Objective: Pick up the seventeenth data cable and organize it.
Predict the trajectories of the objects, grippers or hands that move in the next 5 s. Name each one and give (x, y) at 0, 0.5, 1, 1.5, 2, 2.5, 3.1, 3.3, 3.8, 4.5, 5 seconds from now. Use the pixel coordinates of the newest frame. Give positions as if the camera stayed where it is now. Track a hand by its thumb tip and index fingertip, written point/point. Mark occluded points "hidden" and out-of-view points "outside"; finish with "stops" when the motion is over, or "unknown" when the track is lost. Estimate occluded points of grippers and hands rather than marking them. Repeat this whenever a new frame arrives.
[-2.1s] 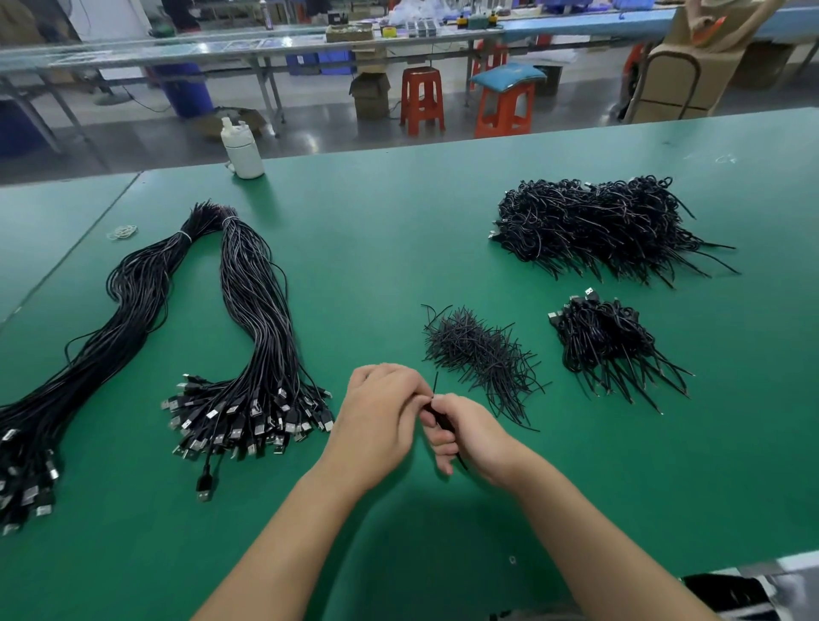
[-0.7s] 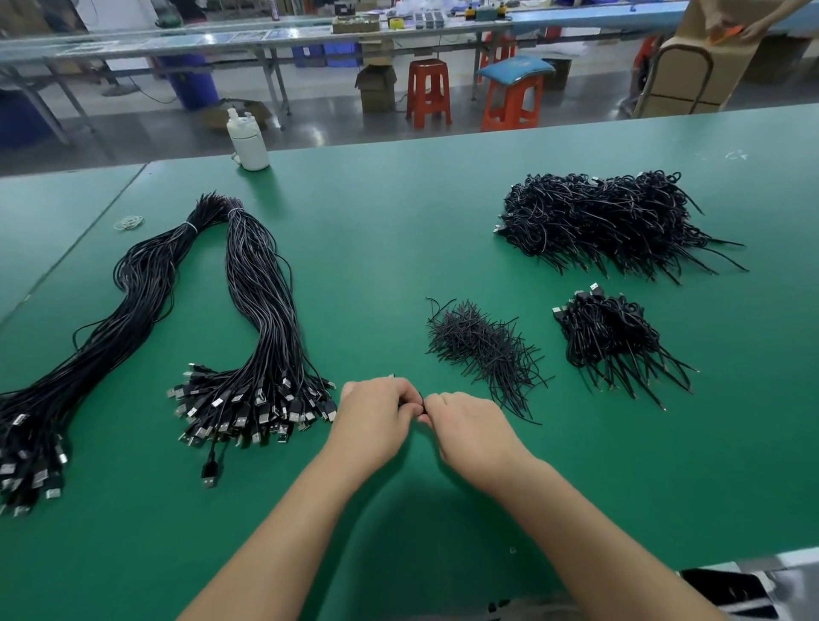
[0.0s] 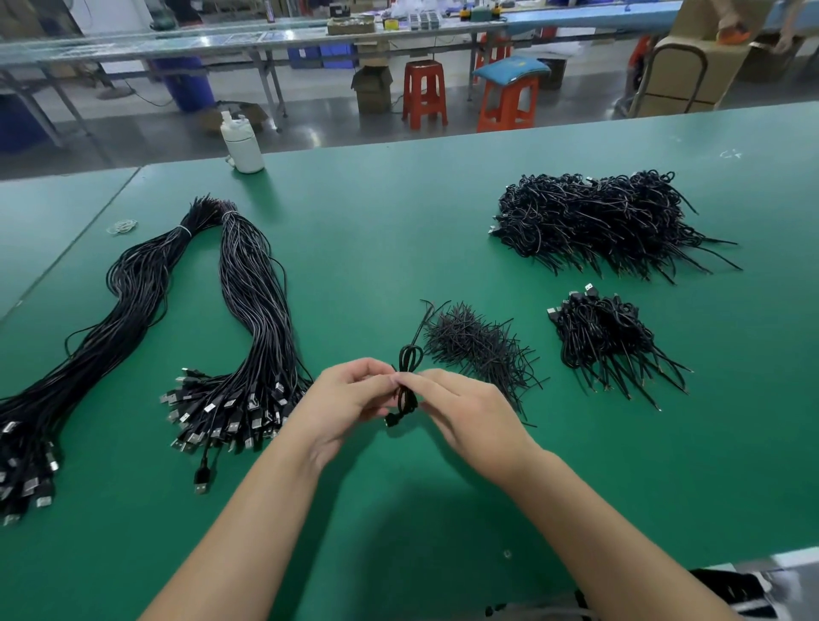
black USB data cable: (407, 382) (404, 390) (419, 378) (419, 387) (426, 397) (418, 380) (436, 390) (503, 385) (550, 319) (547, 339) (547, 339)
left hand: (400, 382)/(398, 381) (400, 381)/(393, 382) (408, 381)/(404, 387) (404, 377)/(403, 382) (411, 389)/(409, 396) (405, 378)/(404, 378) (420, 386)/(424, 383) (404, 399)/(401, 380) (384, 406)/(384, 395) (382, 407)/(381, 398) (345, 382)/(352, 364)
right hand: (425, 400)/(398, 371) (411, 399)/(396, 371) (416, 361)/(425, 350) (412, 397)/(406, 375) (424, 375)/(411, 368) (417, 388)/(410, 379) (434, 382)/(435, 406) (497, 351)/(505, 373) (563, 327)/(574, 332) (425, 375)/(429, 377) (424, 402)/(425, 398)

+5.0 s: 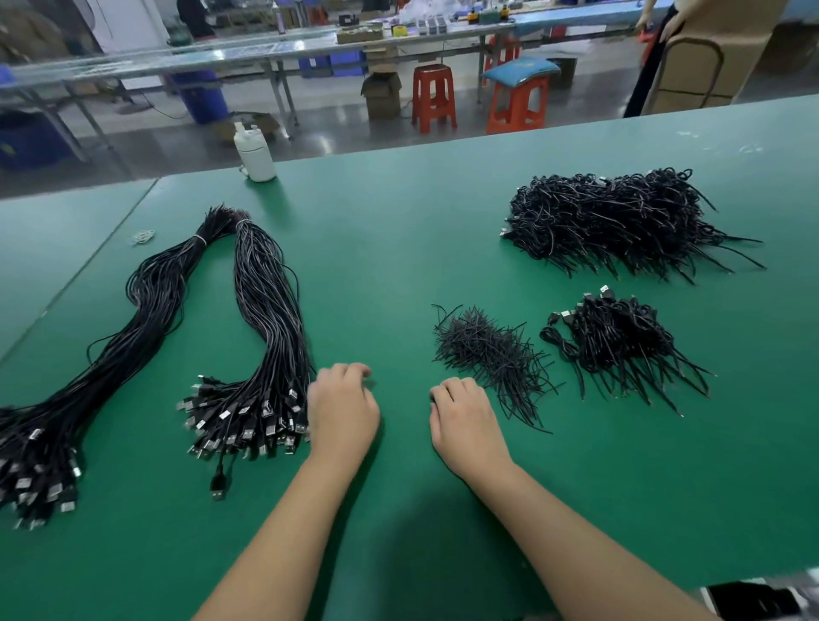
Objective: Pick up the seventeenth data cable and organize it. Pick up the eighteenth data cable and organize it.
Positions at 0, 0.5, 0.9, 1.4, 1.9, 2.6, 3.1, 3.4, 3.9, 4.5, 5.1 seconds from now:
black USB data cable: hidden hidden (292, 343) (332, 343) (402, 384) (395, 392) (422, 392) (383, 386) (414, 395) (399, 409) (398, 389)
left hand: (357, 389)/(364, 370) (289, 369)/(309, 361) (273, 359)/(297, 343) (366, 366)/(376, 360) (412, 387)/(417, 376) (380, 339)/(418, 341) (401, 407)/(416, 416) (355, 349)/(389, 341) (405, 403)/(415, 427) (403, 414)/(410, 444) (387, 348)/(408, 347)
right hand: (437, 408)/(438, 404) (439, 410)/(438, 402) (440, 410)/(439, 402) (437, 407)/(437, 400) (432, 413)/(410, 415) (409, 417)/(407, 453) (437, 374)/(442, 409) (409, 404)/(419, 442) (426, 381)/(434, 412) (420, 389)/(425, 421) (413, 408)/(405, 427)

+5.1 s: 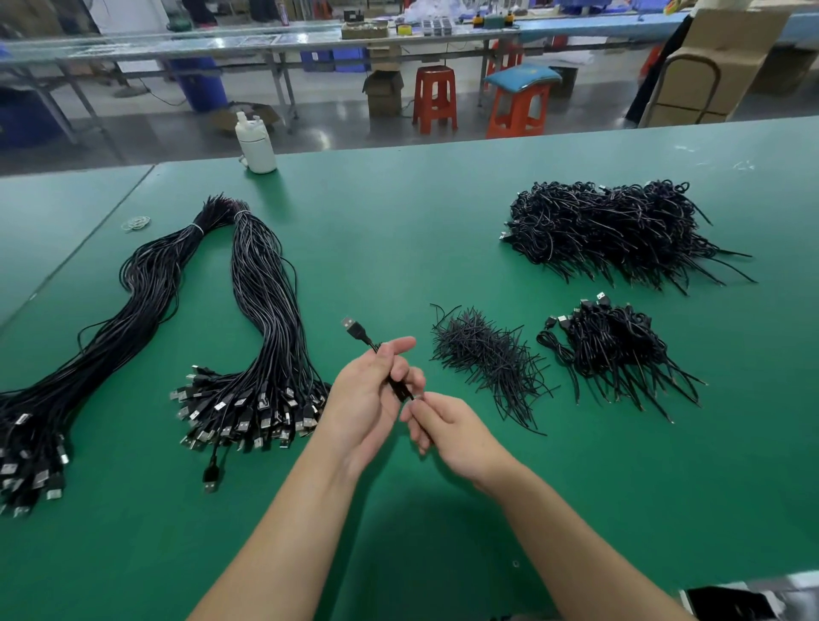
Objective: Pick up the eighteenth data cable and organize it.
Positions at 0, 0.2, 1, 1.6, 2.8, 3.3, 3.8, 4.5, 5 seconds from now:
black USB data cable: (398, 385) (398, 396) (415, 383) (415, 402) (411, 383) (426, 374) (419, 358) (441, 376) (438, 376)
left hand: (389, 344)/(410, 344) (395, 354)/(412, 358) (405, 368)/(410, 363) (415, 380)/(409, 395) (482, 372)/(481, 363) (484, 368)/(486, 370) (468, 363)/(486, 357) (432, 387)/(441, 386) (430, 392)/(430, 394)
right hand: (412, 405)/(404, 424) (404, 419)/(399, 405) (413, 404)/(432, 410) (407, 415)/(403, 419) (422, 421)/(418, 402) (432, 411)/(433, 397) (458, 392)/(440, 398) (444, 387)/(439, 405) (446, 381)/(442, 404)

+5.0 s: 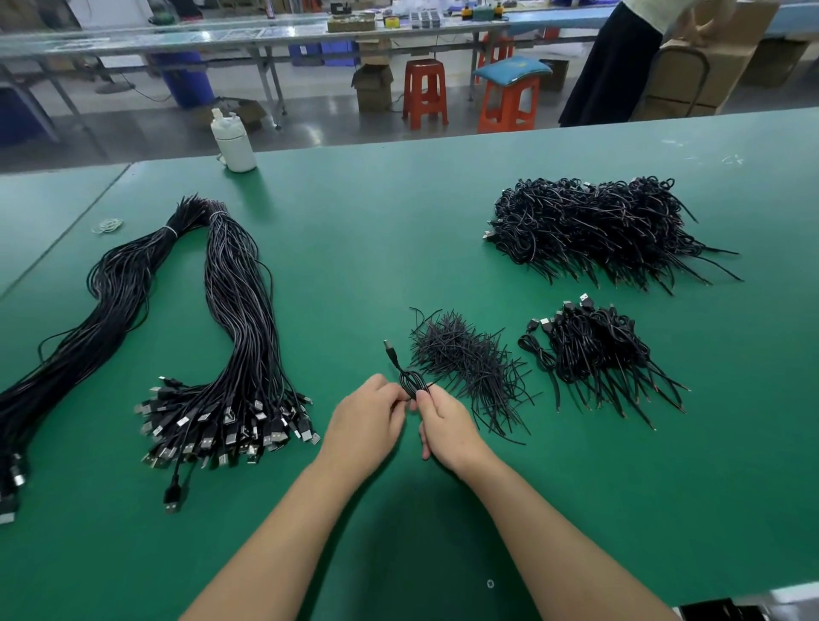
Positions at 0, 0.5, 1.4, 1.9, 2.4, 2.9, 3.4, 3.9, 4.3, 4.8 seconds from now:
black USB data cable: (413, 385) (411, 409) (391, 412) (388, 415) (386, 409) (384, 377) (390, 388) (384, 377) (397, 394) (401, 396)
left hand: (404, 402)/(404, 404) (386, 402)/(405, 408) (395, 391)/(380, 414) (385, 412)/(382, 417) (372, 395)/(366, 403) (376, 379)/(379, 383) (376, 371)/(375, 380) (371, 371)/(369, 378) (371, 390)/(381, 386) (389, 395)/(390, 393)
right hand: (422, 391)/(418, 414) (409, 401)/(406, 424) (391, 416)/(405, 436) (386, 420)/(397, 431) (390, 413)/(389, 387) (390, 382)/(387, 378) (398, 372)/(394, 352) (389, 384)/(376, 392) (399, 380)/(381, 399) (404, 383)/(397, 383)

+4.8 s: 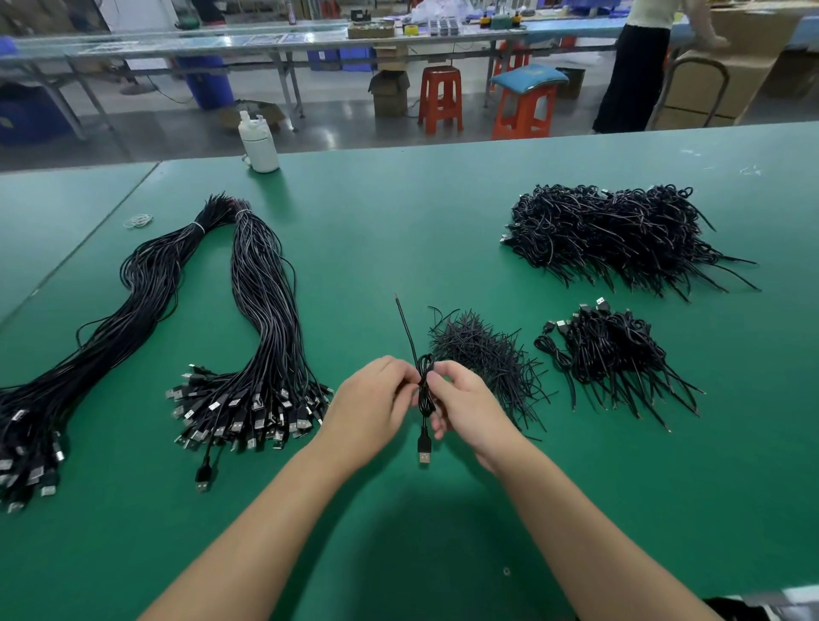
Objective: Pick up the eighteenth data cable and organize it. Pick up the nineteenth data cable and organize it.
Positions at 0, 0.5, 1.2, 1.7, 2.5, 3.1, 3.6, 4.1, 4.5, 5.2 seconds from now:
black USB data cable: (425, 387) (422, 385) (415, 368) (418, 390) (431, 380) (508, 359) (561, 344) stops
black USB data cable: hidden hidden hidden hidden hidden hidden hidden (294, 341) (342, 342) (399, 394)
left hand: (413, 386)/(414, 384) (409, 388)/(411, 383) (405, 379)/(405, 381) (400, 385)/(414, 382) (431, 374)/(427, 395) unknown
right hand: (427, 375)/(419, 375) (427, 374)/(427, 363) (417, 380)/(416, 384) (427, 363)/(428, 413) (464, 369)/(452, 412) unknown

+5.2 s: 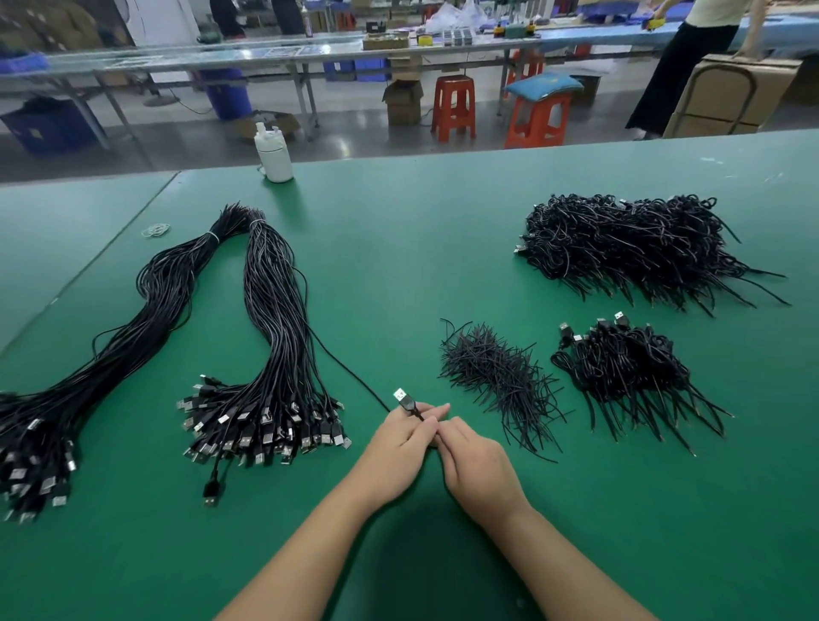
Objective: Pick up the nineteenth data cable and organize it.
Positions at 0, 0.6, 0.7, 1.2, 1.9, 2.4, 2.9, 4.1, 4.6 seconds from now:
black USB data cable: (409, 411) (418, 402) (414, 403) (415, 444) (379, 403) (392, 410) (423, 417) (406, 416) (393, 405)
left hand: (432, 419)/(451, 411) (410, 367)/(451, 373) (417, 364)/(460, 394) (397, 454)/(382, 476) (378, 358)/(411, 375) (399, 409)/(401, 424) (434, 416)/(439, 457) (392, 392)/(413, 392) (386, 370)/(405, 372)
right hand: (439, 436)/(435, 441) (432, 436)/(436, 442) (432, 439)/(423, 426) (423, 444)/(436, 458) (425, 441)/(435, 451) (426, 440)/(430, 443) (428, 439)/(425, 441) (434, 431)/(426, 429) (442, 434)/(436, 433)

